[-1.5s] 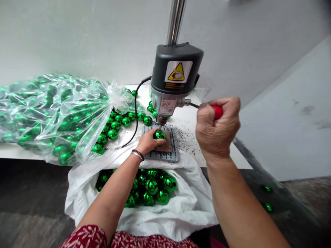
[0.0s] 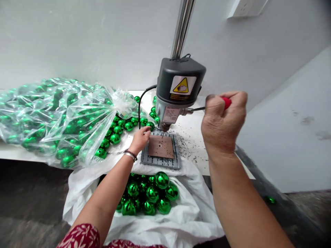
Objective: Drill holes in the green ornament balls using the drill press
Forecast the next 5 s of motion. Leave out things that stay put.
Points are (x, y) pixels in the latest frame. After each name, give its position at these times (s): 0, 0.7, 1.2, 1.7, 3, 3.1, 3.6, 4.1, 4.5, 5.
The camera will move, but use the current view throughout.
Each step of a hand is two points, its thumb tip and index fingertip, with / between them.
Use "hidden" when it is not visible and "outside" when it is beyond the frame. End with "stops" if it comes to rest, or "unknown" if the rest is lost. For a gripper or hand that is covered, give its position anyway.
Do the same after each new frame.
drill press lever with red knob: (222, 103) (223, 104) (222, 105) (221, 106) (219, 114) (218, 113) (222, 102) (222, 96) stops
shiny green ornament ball: (150, 127) (150, 125) (150, 136) (156, 139) (160, 142) (160, 141) (159, 141) (157, 139) (157, 140) (160, 140)
left hand: (151, 131)/(152, 128) (153, 123)/(146, 124) (154, 136)/(153, 132) (160, 144)/(157, 134) (165, 148)/(162, 137) (164, 148)/(161, 137) (163, 145)/(161, 138) (161, 140)/(159, 141) (162, 142)/(160, 139) (165, 147)/(161, 135)
right hand: (213, 95)/(216, 101) (215, 94)/(217, 102) (214, 97)/(214, 103) (214, 96)/(213, 103) (213, 105)/(213, 111) (211, 106)/(212, 112) (212, 98)/(215, 103) (211, 90)/(222, 96) (209, 89)/(224, 95) (209, 92)/(222, 98)

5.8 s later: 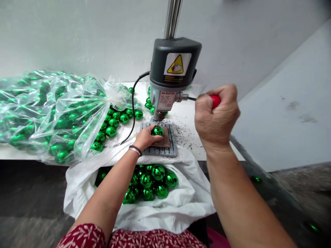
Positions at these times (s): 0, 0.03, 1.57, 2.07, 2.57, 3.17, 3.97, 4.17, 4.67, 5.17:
drill press lever with red knob: (213, 101) (212, 104) (222, 77) (223, 80) (221, 81) (216, 77) (217, 77) (217, 83) (211, 103) (204, 116)
shiny green ornament ball: (158, 132) (158, 132) (128, 194) stops
shiny green ornament ball: (139, 114) (139, 114) (139, 114) (135, 116) (130, 117) (152, 130) (157, 131) stops
left hand: (162, 138)/(158, 126) (162, 138)/(157, 126) (141, 115)/(139, 110) unknown
right hand: (205, 95)/(206, 99) (205, 95)/(206, 100) (207, 73)/(213, 77) (211, 72)/(214, 78) (209, 74)/(213, 78) (210, 64)/(208, 74) (208, 66)/(211, 76) (209, 72)/(210, 81) (204, 96)/(204, 101) (197, 109)/(198, 112)

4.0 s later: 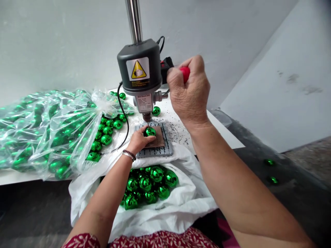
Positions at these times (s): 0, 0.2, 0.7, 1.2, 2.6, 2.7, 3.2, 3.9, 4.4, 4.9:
drill press lever with red knob: (183, 74) (184, 80) (183, 99) (181, 113) (186, 79) (185, 79) (184, 81) (183, 82) (180, 57) (178, 52)
shiny green ornament ball: (150, 132) (150, 132) (150, 133) (151, 133) (134, 174) stops
shiny green ornament ball: (94, 157) (94, 157) (94, 157) (94, 157) (95, 157) (97, 156) (117, 155) (128, 142) (142, 134) (146, 132)
left hand: (155, 138)/(149, 126) (155, 137)/(149, 126) (155, 138)/(150, 127) (154, 138)/(150, 128) (99, 160)/(95, 152) (102, 160)/(98, 150) (119, 150)/(119, 145) (127, 136)/(129, 137) (144, 130)/(144, 129) (151, 131)/(146, 127)
right hand: (171, 66)/(178, 74) (173, 71)/(178, 79) (175, 94)/(177, 99) (172, 107)/(175, 109) (176, 77)/(178, 77) (174, 78)/(178, 78) (172, 79)/(178, 80) (171, 79)/(178, 82) (169, 57)/(176, 62) (171, 47)/(172, 55)

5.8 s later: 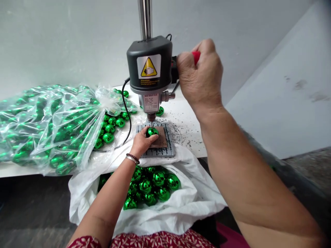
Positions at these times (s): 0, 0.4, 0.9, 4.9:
drill press lever with red knob: (195, 57) (197, 82) (194, 104) hidden
right hand: (183, 54)/(193, 60) (185, 76)/(191, 82) (184, 95)/(188, 101) unknown

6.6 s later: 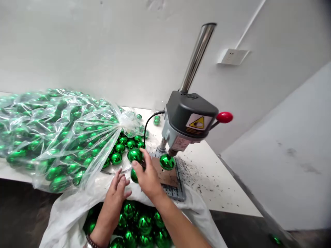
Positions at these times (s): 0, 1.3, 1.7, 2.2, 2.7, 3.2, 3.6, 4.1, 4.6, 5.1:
shiny green ornament ball: (167, 162) (167, 165) (169, 182) outside outside hidden hidden hidden hidden hidden
shiny green ornament ball: (135, 156) (125, 170) (125, 170) (125, 170) (128, 168) (151, 216) (151, 218) (154, 184) (160, 166) (162, 164)
left hand: (123, 174)/(121, 170) (140, 214)/(140, 195) (137, 225)/(139, 206) (133, 203)/(135, 189) (133, 172)/(128, 162) (149, 212)/(149, 209) (152, 212)/(149, 210) (160, 185)/(154, 180) (166, 167)/(160, 162) (166, 171)/(160, 158)
right hand: (135, 163)/(138, 151) (160, 161)/(166, 155) (161, 173)/(174, 160) (167, 211)/(161, 203) (163, 220)/(159, 218) (158, 221)/(154, 200) (163, 219)/(157, 215) (187, 202)/(185, 194) (188, 205)/(186, 195) (188, 207)/(187, 196)

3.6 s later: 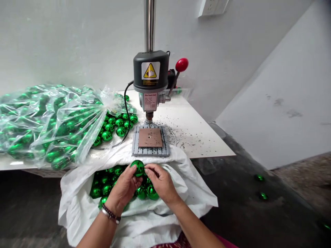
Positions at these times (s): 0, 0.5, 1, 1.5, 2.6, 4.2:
shiny green ornament ball: (138, 169) (138, 145) (145, 133) (147, 131) (150, 132) (149, 134)
left hand: (137, 164)/(138, 166) (142, 144)/(139, 144) (149, 133)/(146, 130) (150, 136)/(146, 128) (153, 136)/(149, 127) (154, 138)/(151, 129)
right hand: (147, 168)/(144, 168) (171, 156)/(170, 152) (171, 158)/(171, 152) (172, 159)/(172, 152) (172, 160)/(171, 153) (181, 45)/(174, 62)

